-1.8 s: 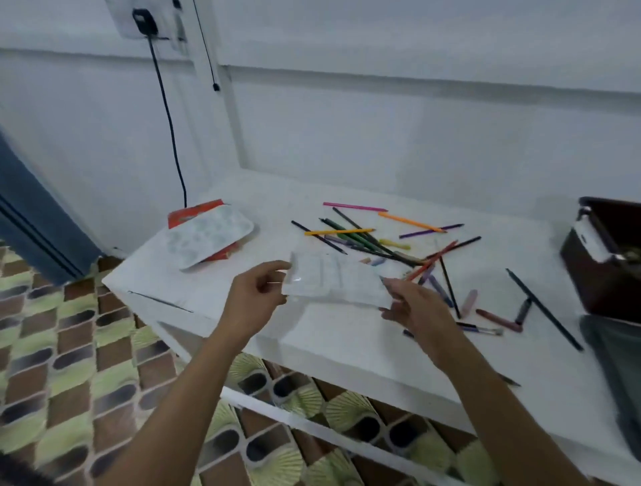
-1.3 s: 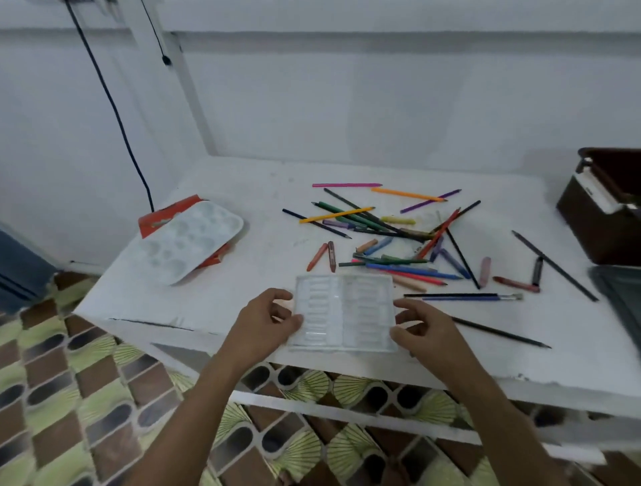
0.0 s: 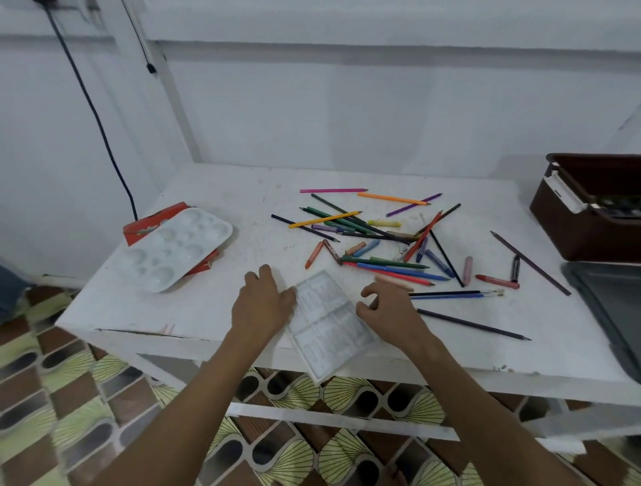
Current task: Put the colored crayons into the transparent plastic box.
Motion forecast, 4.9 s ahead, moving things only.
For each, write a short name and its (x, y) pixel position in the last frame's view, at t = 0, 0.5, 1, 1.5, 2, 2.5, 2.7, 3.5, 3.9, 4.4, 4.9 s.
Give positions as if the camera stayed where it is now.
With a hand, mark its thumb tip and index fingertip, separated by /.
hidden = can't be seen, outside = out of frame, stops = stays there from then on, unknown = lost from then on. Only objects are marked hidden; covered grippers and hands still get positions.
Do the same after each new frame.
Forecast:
transparent plastic crayon box: (329, 325) (321, 305) stops
red-orange crayon: (314, 255) (314, 255) (316, 243) (301, 259) (284, 277) (286, 280) stops
reddish-brown crayon: (332, 252) (332, 252) (326, 238) (313, 225) (299, 272) (298, 278) (299, 279) stops
left hand: (293, 285)/(270, 273) (294, 271)/(283, 254) (323, 253)/(307, 259) (289, 229)/(293, 231) (289, 261)/(277, 257) (291, 269)/(284, 271) (291, 273)/(287, 270) (290, 276)/(293, 268) (307, 241)/(305, 235) (320, 224)/(322, 227) (309, 225)/(308, 230)
right hand: (357, 300)/(361, 290) (351, 297)/(355, 291) (330, 250)/(340, 247) (323, 229)/(323, 228) (291, 267)/(301, 261) (302, 275)/(299, 265) (299, 272)/(294, 261) (303, 278)/(297, 267) (336, 243)/(334, 238) (348, 222)/(348, 229) (347, 229)/(348, 228)

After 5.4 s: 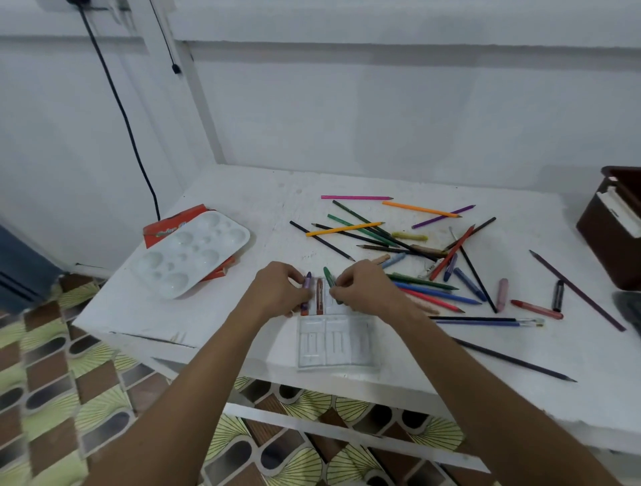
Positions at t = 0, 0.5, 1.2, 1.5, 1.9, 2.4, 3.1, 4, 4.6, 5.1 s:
purple crayon: (306, 288) (310, 298) (311, 299) (312, 300) (322, 300) stops
green crayon: (332, 284) (326, 296) (327, 296) (327, 296) hidden hidden (328, 304) stops
light orange crayon: (380, 260) (380, 260) (380, 260) (380, 260) (380, 260) (381, 260) (360, 239) (334, 296) (336, 297) (334, 302)
peach crayon: (424, 305) (424, 305) (424, 305) (424, 305) (424, 305) (417, 304) (420, 286) (342, 297) (342, 298) (342, 302)
left hand: (312, 289)/(305, 283) (315, 290)/(310, 287) (312, 294)/(310, 288) (314, 290)/(313, 289) (387, 290)/(387, 277) (381, 260)/(370, 265) (357, 237)/(358, 222) (330, 281)/(329, 281) (335, 291)/(337, 289) (349, 274)/(346, 274)
right hand: (334, 289)/(339, 297) (324, 294)/(333, 285) (323, 299)/(319, 289) (327, 301)/(324, 284) (440, 290)/(435, 279) (425, 308)/(427, 303) (416, 274)/(416, 268) (346, 283)/(347, 274) (340, 297)/(336, 291) (371, 280)/(368, 269)

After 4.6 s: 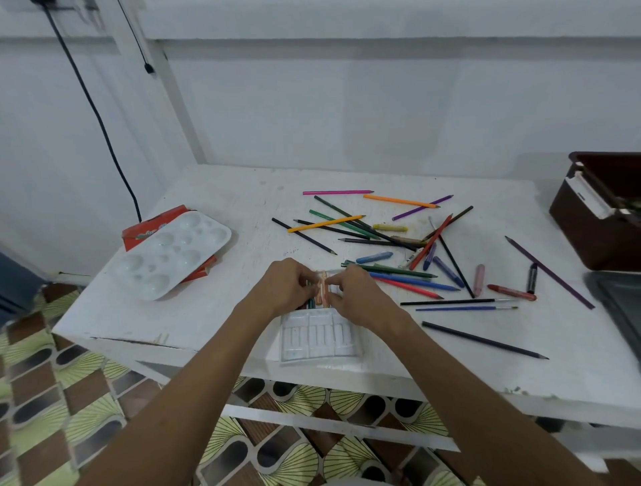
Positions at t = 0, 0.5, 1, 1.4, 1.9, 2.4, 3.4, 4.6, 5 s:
light blue crayon: (374, 258) (374, 258) (379, 256) (383, 256) (360, 251) (328, 287) (334, 296) stops
white crayon: hidden hidden hidden (408, 255) (404, 263) (343, 284) (341, 289) stops
left hand: (317, 284)/(320, 282) (331, 267)/(328, 267) (376, 251)/(371, 248) (382, 254)/(371, 261) (360, 252)/(355, 258) (332, 283)/(325, 280) (336, 284)/(333, 281) (379, 226)/(376, 218) (383, 225)/(386, 219)
right hand: (323, 290)/(319, 284) (352, 272)/(349, 261) (415, 252)/(420, 262) (401, 257)/(420, 263) (407, 265)/(417, 277) (345, 291)/(353, 300) (340, 294)/(337, 275) (417, 241)/(414, 234) (424, 238)/(415, 235)

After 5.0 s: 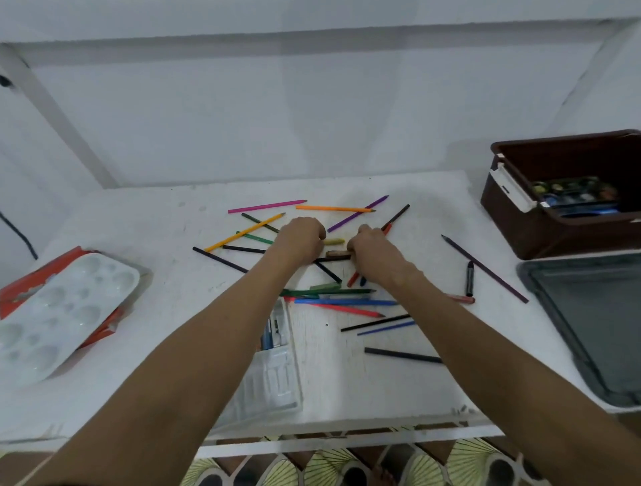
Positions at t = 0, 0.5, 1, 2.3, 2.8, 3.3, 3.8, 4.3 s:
yellow crayon: (333, 241) (324, 236) (227, 313) (210, 399) (210, 398) hidden hidden hidden
tan-brown crayon: (340, 253) (345, 251) (285, 310) (279, 325) stops
light green crayon: (325, 287) (325, 287) (325, 287) (325, 287) (325, 287) (325, 287) (333, 285) (330, 271)
left hand: (318, 240)/(321, 231) (314, 240)/(312, 237) (232, 324)/(226, 325) (214, 395)/(204, 380) (215, 392)/(201, 381) (302, 302)/(297, 296) (332, 283)/(331, 279) (330, 271)/(325, 268)
right hand: (361, 249)/(352, 245) (347, 245)/(343, 239) (279, 295)/(280, 276) (277, 322)/(278, 305) (277, 325)/(278, 307) (376, 300)/(376, 289) (392, 291)/(397, 293) (394, 278)/(395, 273)

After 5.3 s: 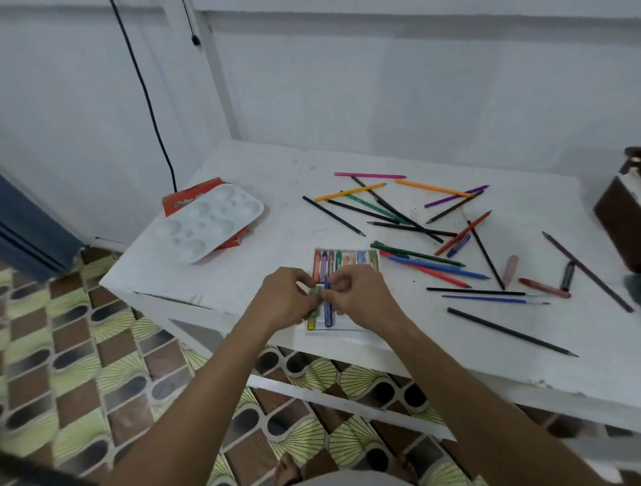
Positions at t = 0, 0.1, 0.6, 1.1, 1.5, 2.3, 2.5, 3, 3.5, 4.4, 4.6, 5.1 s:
teal crayon: hidden hidden (387, 248) (387, 248) (387, 248) (391, 251) (391, 250) (363, 245) (331, 299) (336, 309) stops
blue-violet crayon: (459, 246) (459, 246) (459, 246) (459, 246) (459, 246) (459, 248) (462, 248) (406, 260) (346, 306) stops
left hand: (324, 292)/(315, 283) (323, 293)/(316, 283) (322, 300)/(325, 292) (322, 306)/(323, 299) (353, 257)/(353, 254) (383, 241)/(390, 243) (379, 240)/(383, 242) (350, 250)/(352, 251) (331, 309)/(327, 303) (338, 305)/(344, 290) (339, 306)/(341, 290) (340, 311)/(341, 296)
right hand: (321, 291)/(327, 282) (323, 291)/(328, 282) (324, 306)/(324, 287) (324, 309)/(324, 289) (386, 272)/(382, 261) (461, 250)/(451, 240) (464, 250)/(459, 240) (406, 259)/(404, 249) (343, 304)/(345, 294) (345, 307)/(337, 290) (343, 306)/(338, 294) (344, 312)/(340, 292)

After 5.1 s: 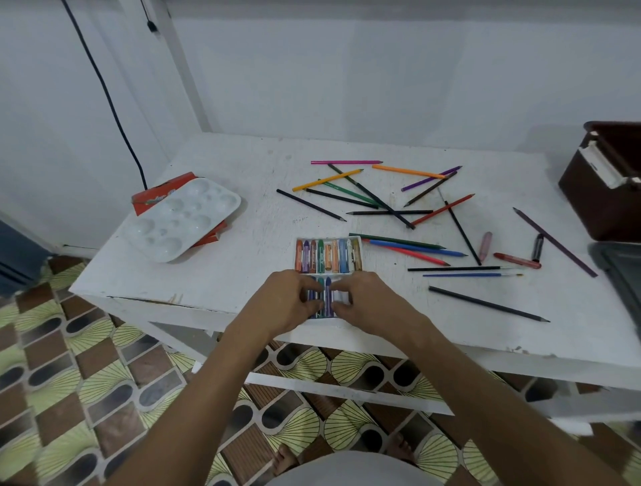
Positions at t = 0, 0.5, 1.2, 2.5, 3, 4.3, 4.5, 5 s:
pink crayon: (485, 246) (485, 246) (492, 252) (334, 287) (337, 295) (337, 297) (337, 297) (337, 311)
red crayon: (517, 261) (517, 261) (508, 260) (353, 292) (346, 296) (345, 297) (345, 297) (346, 309)
left hand: (325, 298)/(325, 283) (399, 250)/(393, 243) (471, 233)/(498, 244) (342, 290)/(333, 287) (345, 291)/(335, 275) (340, 294)/(338, 277) (341, 292)/(341, 277) (378, 261)/(375, 255)
right hand: (329, 298)/(324, 279) (432, 260)/(427, 248) (519, 261)/(508, 251) (347, 284)/(351, 288) (348, 287)/(350, 275) (340, 298)/(337, 278) (341, 299)/(337, 278) (429, 266)/(425, 256)

